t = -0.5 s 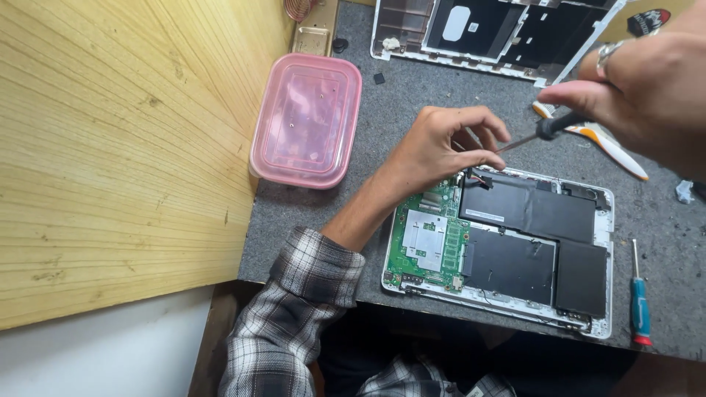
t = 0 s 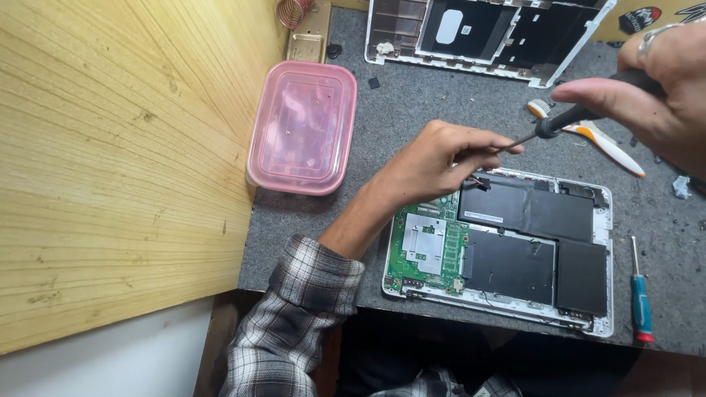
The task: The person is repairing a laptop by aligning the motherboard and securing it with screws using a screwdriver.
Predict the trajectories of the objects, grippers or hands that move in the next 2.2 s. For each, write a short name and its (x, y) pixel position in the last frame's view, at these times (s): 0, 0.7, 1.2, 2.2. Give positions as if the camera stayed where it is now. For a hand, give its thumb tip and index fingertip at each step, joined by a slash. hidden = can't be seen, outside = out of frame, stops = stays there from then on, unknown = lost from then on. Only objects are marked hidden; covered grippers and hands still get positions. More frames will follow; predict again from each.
black-handled screwdriver: (550, 127) (543, 111) (544, 122) (542, 120)
left hand: (496, 169)/(520, 144) (502, 156)/(510, 136) (508, 164)/(518, 137) (506, 152)/(523, 135)
right hand: (560, 103)/(645, 97) (549, 106)/(601, 54) (528, 99)/(611, 105) (530, 100)/(615, 89)

